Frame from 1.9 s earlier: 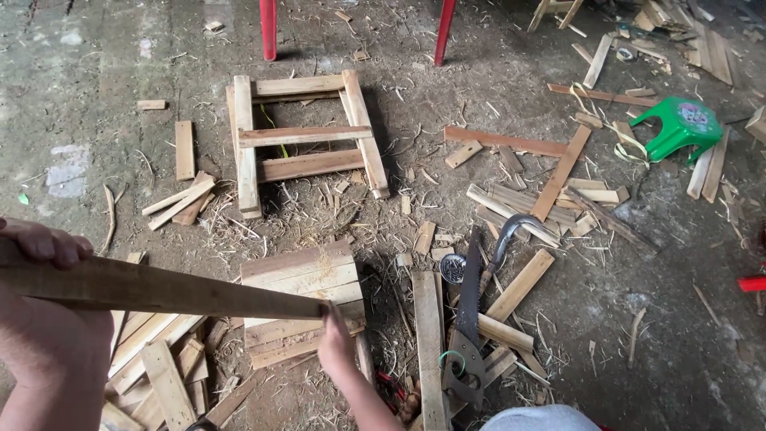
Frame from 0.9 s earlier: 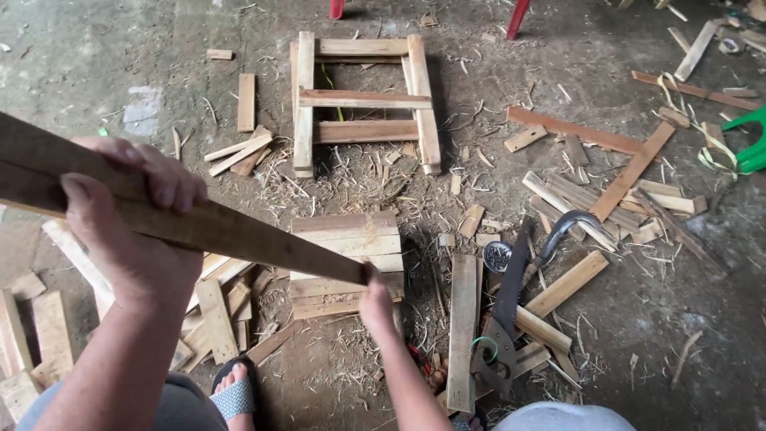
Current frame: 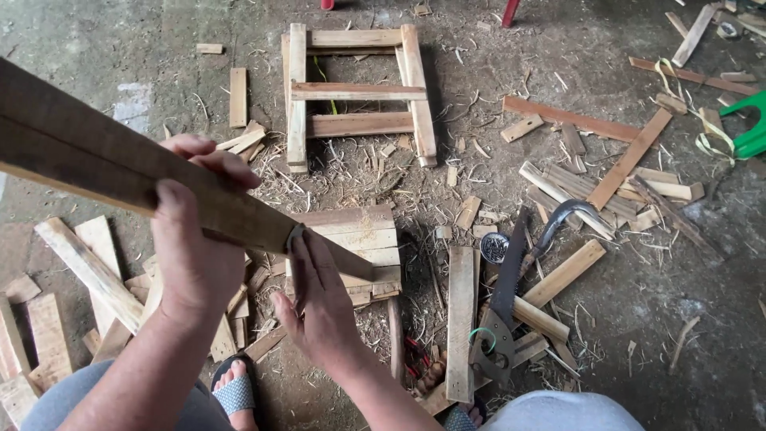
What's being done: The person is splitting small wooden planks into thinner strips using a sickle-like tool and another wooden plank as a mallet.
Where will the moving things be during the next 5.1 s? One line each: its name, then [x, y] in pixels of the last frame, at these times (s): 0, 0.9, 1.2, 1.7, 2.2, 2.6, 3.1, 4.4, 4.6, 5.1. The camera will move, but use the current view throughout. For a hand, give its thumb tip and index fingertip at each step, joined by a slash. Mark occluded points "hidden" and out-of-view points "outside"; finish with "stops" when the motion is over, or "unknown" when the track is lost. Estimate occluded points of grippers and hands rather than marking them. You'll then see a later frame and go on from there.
long wooden plank: [215, 208] [585, 209] [488, 246] [335, 227] [202, 195] [187, 132] [237, 157] [228, 169] [237, 168] [250, 171]
reddish-brown sandpaper piece: [296, 243] [447, 222] [471, 223] [397, 254] [337, 248] [382, 223] [318, 215] [371, 245] [340, 223] [352, 234]
left hand: [173, 188]/[202, 151] [399, 312]/[407, 263] [395, 344]/[397, 317] [285, 202]/[315, 175] [104, 135]/[141, 119] [222, 128]/[246, 113] [158, 93]/[168, 92] [148, 106]/[168, 109] [164, 110]/[183, 115] [177, 113]/[196, 125]
right hand: [277, 287]/[292, 238] [442, 239]/[445, 221] [479, 239]/[475, 221] [418, 239]/[413, 232] [338, 263]/[323, 248] [390, 245]/[383, 222] [327, 248]/[326, 210] [373, 259]/[370, 231] [340, 237]/[341, 203] [345, 232]/[350, 202]

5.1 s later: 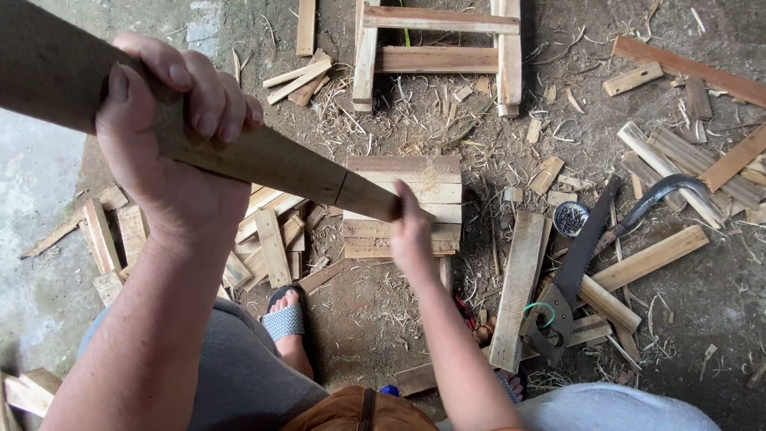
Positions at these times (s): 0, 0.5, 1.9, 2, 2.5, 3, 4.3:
long wooden plank: [245, 156] [247, 148] [239, 143] [239, 143] [235, 146] [237, 150] [261, 143]
reddish-brown sandpaper piece: [397, 207] [407, 210] [421, 221] [417, 217] [422, 218] [419, 215] [464, 213]
left hand: [130, 77]/[171, 91] [136, 71]/[171, 79] [123, 58]/[153, 70] [125, 58]/[157, 69] [130, 63]/[159, 71] [148, 71]/[169, 76] [62, 94]/[181, 21]
right hand: [390, 204]/[398, 171] [402, 215]/[412, 180] [421, 231]/[421, 208] [415, 230]/[419, 205] [420, 236]/[424, 206] [414, 218]/[415, 200] [461, 227]/[478, 220]

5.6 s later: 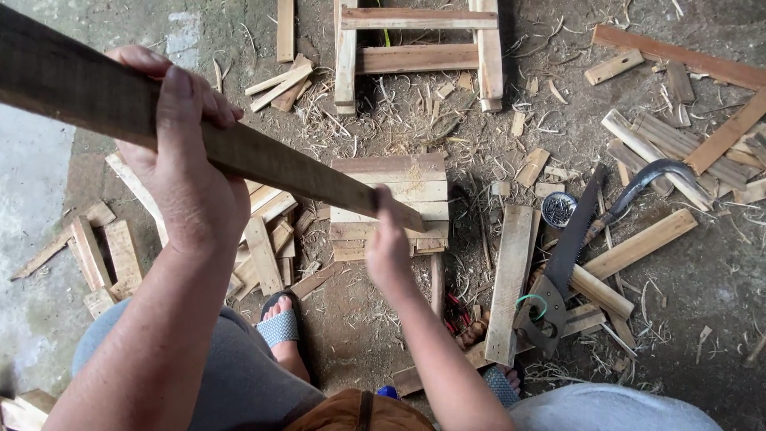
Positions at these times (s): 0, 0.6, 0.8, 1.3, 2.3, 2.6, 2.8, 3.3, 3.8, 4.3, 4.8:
long wooden plank: [233, 148] [232, 144] [229, 143] [226, 163] [220, 170] [222, 175] [218, 170] [219, 175] [239, 173] [238, 182] [199, 151]
reddish-brown sandpaper piece: [378, 200] [351, 194] [403, 214] [401, 217] [410, 223] [347, 199] [406, 221] [410, 224] [408, 224] [402, 222] [402, 216]
left hand: [188, 80]/[161, 71] [176, 71]/[179, 77] [160, 70]/[166, 67] [137, 94]/[178, 105] [143, 103]/[187, 110] [146, 102]/[186, 111] [144, 101]/[183, 110] [141, 111]/[174, 118] [124, 107]/[172, 121] [134, 122]/[180, 134] [167, 108]/[209, 126]
right hand: [376, 220]/[383, 177] [356, 226]/[351, 185] [400, 213]/[405, 195] [400, 228]/[402, 194] [414, 232]/[414, 205] [361, 211]/[355, 182] [404, 226]/[402, 203] [411, 233]/[409, 206] [407, 228]/[405, 202] [398, 221]/[400, 192] [400, 224]/[404, 192]

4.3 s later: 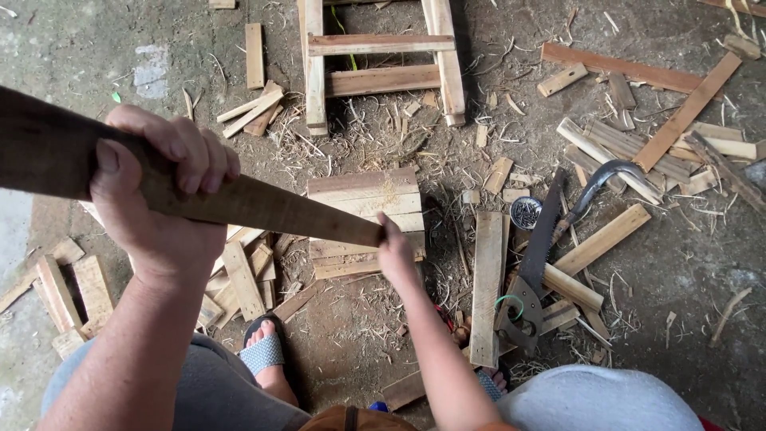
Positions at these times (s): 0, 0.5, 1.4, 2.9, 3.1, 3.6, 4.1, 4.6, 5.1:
long wooden plank: [221, 201] [183, 175] [94, 164] [180, 163] [185, 170] [173, 161] [178, 163] stops
reddish-brown sandpaper piece: [382, 233] [382, 228] [329, 218] [356, 220] [324, 216] [376, 231] [380, 231] [397, 228] [368, 226]
left hand: [122, 151]/[165, 160] [153, 137]/[192, 152] [187, 175]/[227, 171] [133, 119]/[172, 121] [119, 116]/[159, 120] [112, 110]/[154, 111] [110, 110]/[151, 105] [118, 107]/[158, 106] [117, 112]/[158, 106]
right hand: [378, 233]/[378, 205] [380, 236]/[381, 205] [330, 231]/[323, 190] [356, 238]/[360, 198] [334, 241]/[324, 220] [351, 261]/[377, 218] [370, 245]/[380, 227] [406, 244]/[403, 226] [371, 243]/[369, 205]

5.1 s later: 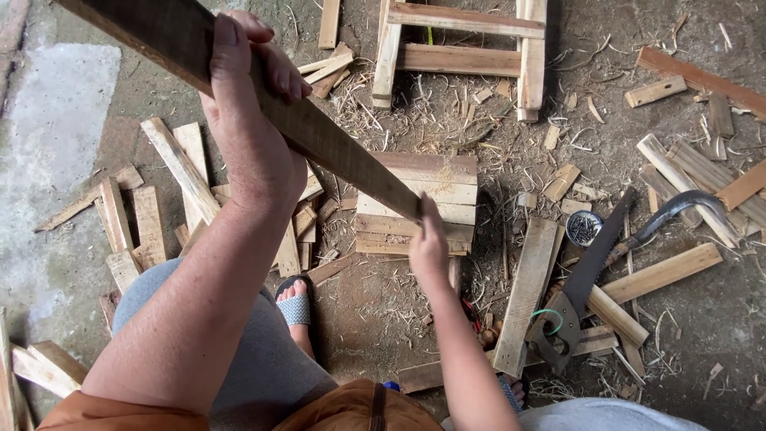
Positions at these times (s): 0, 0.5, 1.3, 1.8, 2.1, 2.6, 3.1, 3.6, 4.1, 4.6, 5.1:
long wooden plank: [281, 114] [278, 116] [284, 119] [283, 119] [282, 118] [285, 123] [303, 109] [284, 125] [287, 128] [287, 120] [283, 121]
reddish-brown sandpaper piece: [420, 208] [408, 202] [423, 208] [407, 197] [422, 206] [426, 212] [426, 205] [441, 200] [441, 208] [443, 204] [437, 201]
left hand: [233, 43]/[265, 45] [229, 45]/[262, 51] [243, 48]/[274, 52] [243, 46]/[274, 50] [241, 49]/[268, 52] [255, 59]/[281, 57] [292, 51]/[312, 8] [187, 88]/[298, 79] [179, 109]/[298, 97] [186, 90]/[302, 88] [170, 81]/[290, 79]
right hand: [419, 226]/[426, 186] [406, 221]/[412, 184] [415, 214]/[425, 187] [408, 221]/[412, 171] [419, 226]/[426, 182] [418, 217]/[424, 184] [421, 215]/[428, 180] [441, 225]/[442, 193] [435, 228]/[445, 186] [437, 221]/[448, 185] [429, 220]/[441, 179]

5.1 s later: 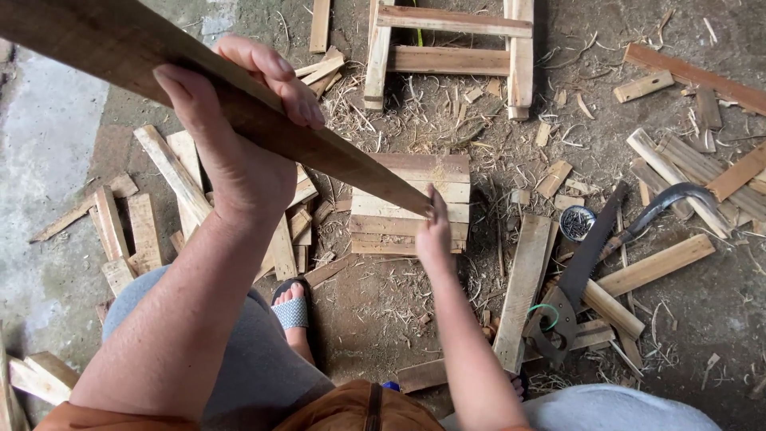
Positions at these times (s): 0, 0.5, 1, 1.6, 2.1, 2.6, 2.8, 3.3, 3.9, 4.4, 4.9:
long wooden plank: [269, 123] [260, 118] [258, 119] [254, 124] [252, 129] [263, 129] [270, 138] [264, 139] stops
reddish-brown sandpaper piece: [430, 204] [433, 213] [400, 196] [396, 200] [386, 200] [448, 221] [423, 210] [433, 220] [466, 212] [420, 216] [424, 215]
left hand: [159, 86]/[277, 84] [175, 64]/[167, 12] [192, 48]/outside [207, 56]/outside [200, 57]/outside [175, 47]/[190, 44] [218, 73]/[232, 67] [216, 76]/[228, 67] [181, 80]/[240, 18] [190, 74]/[252, 26] [195, 80]/[253, 41]
right hand: [422, 222]/[433, 181] [431, 229]/[438, 195] [393, 222]/[403, 171] [393, 221]/[396, 178] [385, 222]/[387, 180] [441, 239]/[448, 212] [412, 213]/[423, 187] [431, 235]/[439, 199] [461, 228]/[466, 211] [414, 217]/[419, 185] [417, 216]/[418, 191]

